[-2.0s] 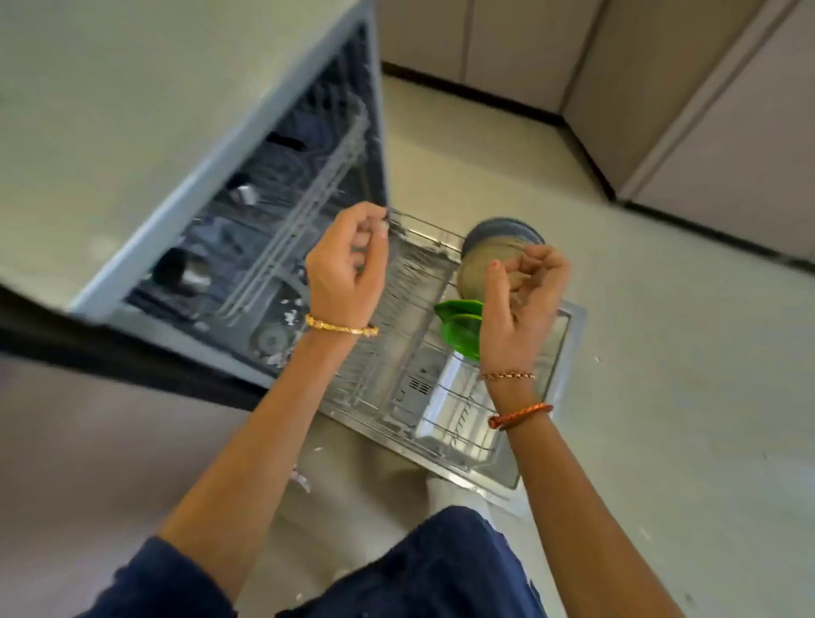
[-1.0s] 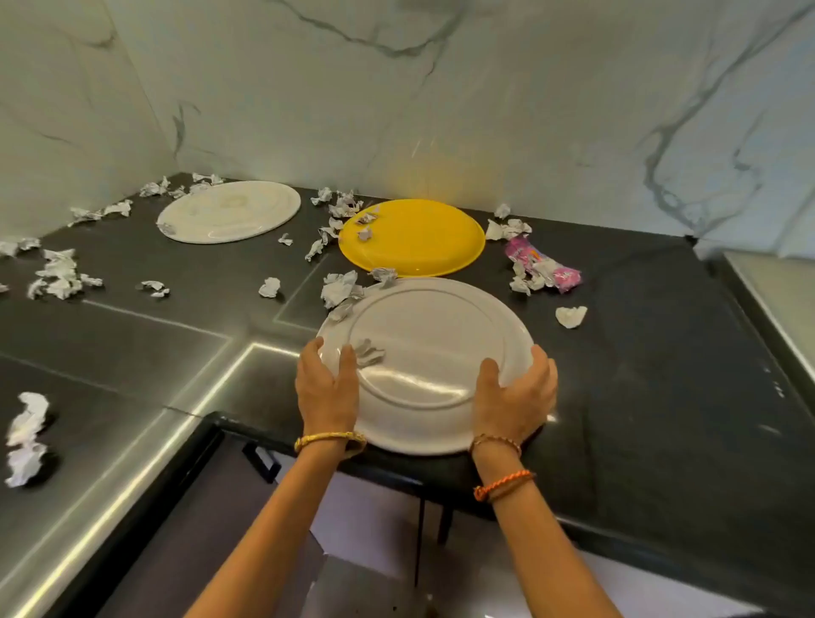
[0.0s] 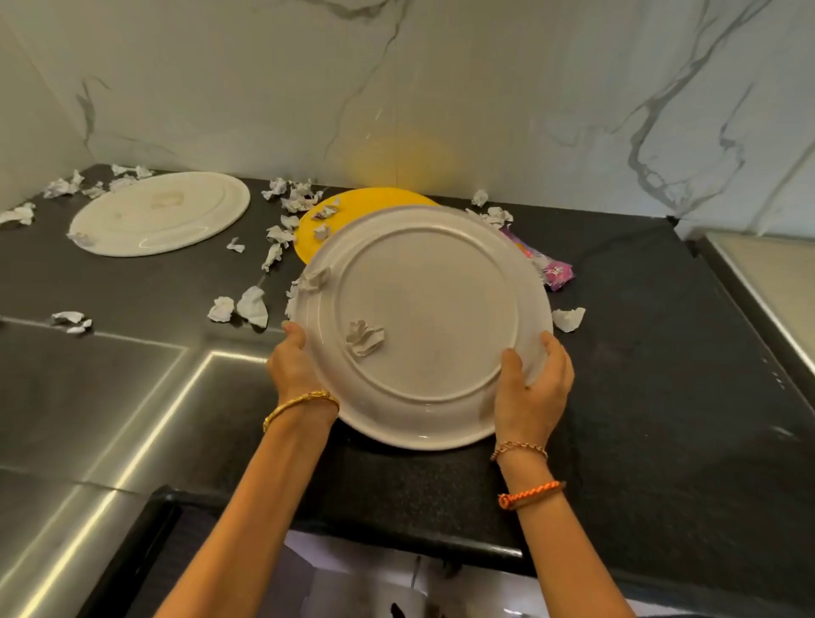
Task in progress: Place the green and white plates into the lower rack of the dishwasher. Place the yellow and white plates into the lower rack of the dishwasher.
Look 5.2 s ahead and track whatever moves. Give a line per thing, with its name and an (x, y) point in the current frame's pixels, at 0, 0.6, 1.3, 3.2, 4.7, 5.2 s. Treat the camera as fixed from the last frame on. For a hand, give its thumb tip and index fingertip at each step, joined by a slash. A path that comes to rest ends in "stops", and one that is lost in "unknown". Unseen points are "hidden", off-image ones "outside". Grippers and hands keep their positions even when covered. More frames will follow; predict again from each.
plain white plate: (422, 326) (365, 184) (714, 347) outside outside outside
left hand: (297, 317)/(305, 331) (275, 170)/(305, 204) (496, 216)/(517, 241) outside outside outside
right hand: (509, 350)/(543, 329) (468, 289)/(490, 288) outside outside outside outside

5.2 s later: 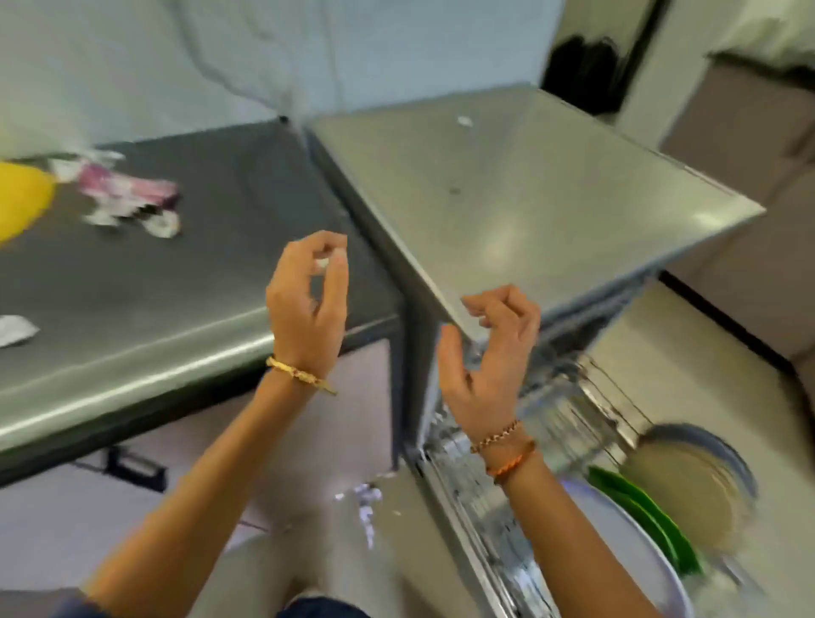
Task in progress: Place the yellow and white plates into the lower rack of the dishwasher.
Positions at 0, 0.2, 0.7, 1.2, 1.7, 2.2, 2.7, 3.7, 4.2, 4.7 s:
yellow plate: (15, 199) (15, 199) (15, 199) outside (21, 236) outside (65, 86) (644, 479) (621, 537) (606, 574)
left hand: (335, 249)/(344, 242) (57, 250)/(48, 235) outside outside outside outside outside (589, 361)/(595, 339) unknown
right hand: (452, 320)/(464, 294) (191, 272)/(206, 236) outside outside/(43, 214) (0, 242)/(62, 220) outside (66, 199)/(137, 177) (797, 586)/(780, 581) unknown

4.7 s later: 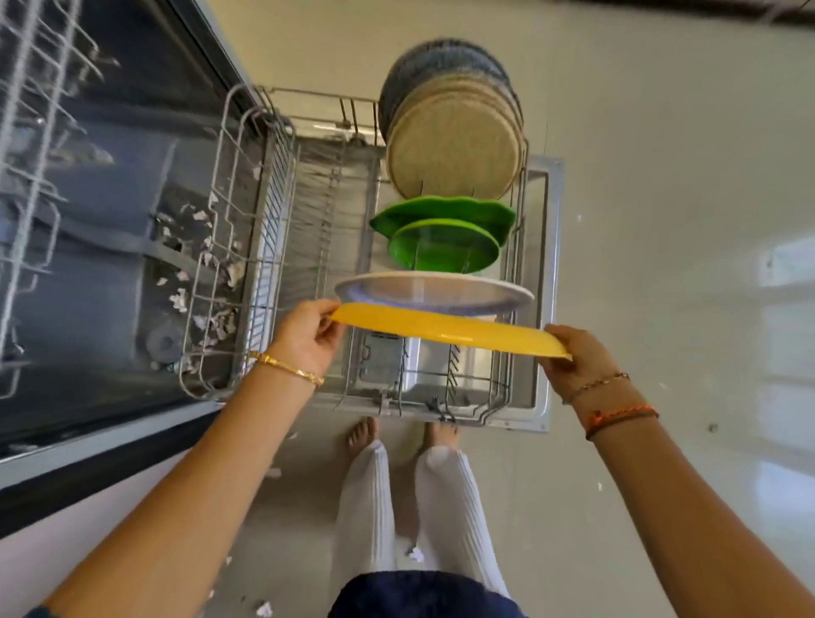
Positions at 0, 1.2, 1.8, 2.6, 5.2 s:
yellow plate: (448, 330) (445, 336) (447, 341) (430, 395) hidden
left hand: (339, 305)/(331, 307) (360, 314)/(353, 324) (359, 322)/(350, 329) (340, 396)/(334, 377) unknown
right hand: (546, 331)/(551, 330) (526, 335)/(537, 338) (533, 345)/(538, 349) (534, 407)/(539, 390) unknown

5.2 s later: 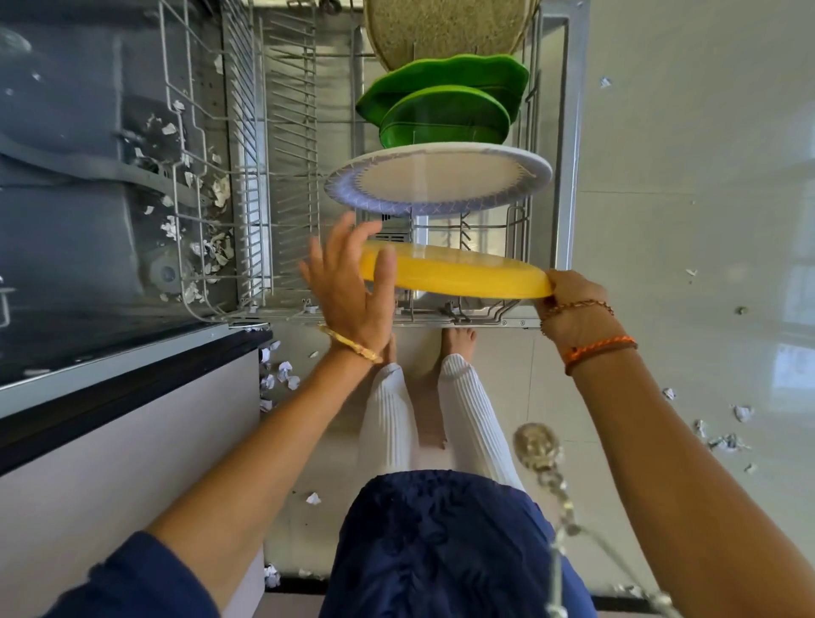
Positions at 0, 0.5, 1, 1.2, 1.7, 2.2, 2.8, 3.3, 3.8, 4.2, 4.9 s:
yellow plate: hidden (378, 301) (409, 244) (425, 227) (418, 224) (418, 232) (396, 238) stops

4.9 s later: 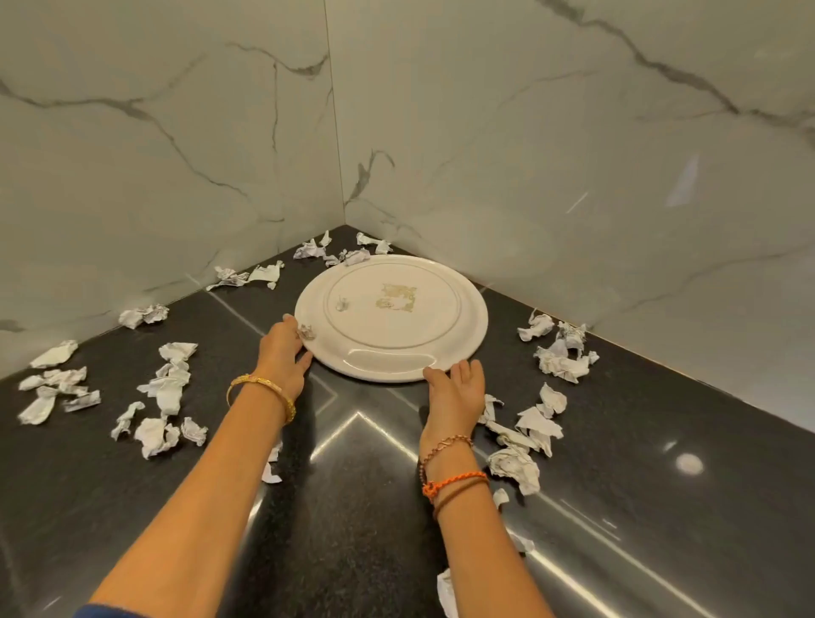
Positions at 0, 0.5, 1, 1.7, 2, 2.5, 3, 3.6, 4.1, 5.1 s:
white plate with red pattern: (391, 317) (393, 309) (335, 236) (586, 335) outside hidden hidden hidden hidden hidden
left hand: (296, 334)/(299, 335) (312, 308)/(318, 312) (240, 202)/(262, 225) (385, 267)/(382, 287) (789, 478)/outside unknown
right hand: (422, 371)/(472, 363) (436, 350)/(469, 338) (422, 377)/(452, 359) (764, 411)/(759, 398) unknown

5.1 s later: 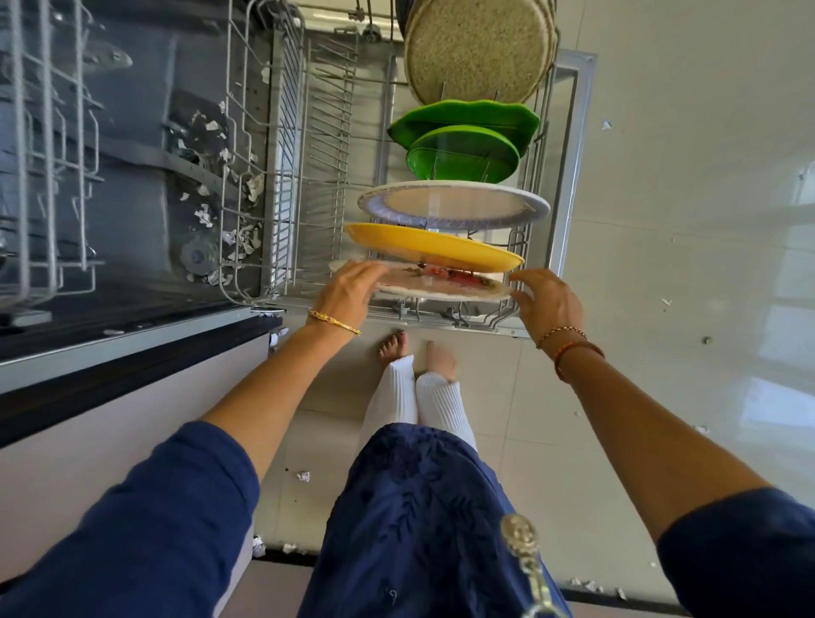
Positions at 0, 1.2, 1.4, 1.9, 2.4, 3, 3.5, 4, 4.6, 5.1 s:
white plate with red pattern: (430, 282) (397, 317) (408, 356) (408, 356) hidden hidden hidden hidden hidden hidden
left hand: (364, 291)/(380, 273) (381, 335)/(370, 287) (368, 377)/(372, 352) unknown
right hand: (516, 285)/(511, 272) (466, 354)/(462, 331) (446, 376)/(447, 360) unknown

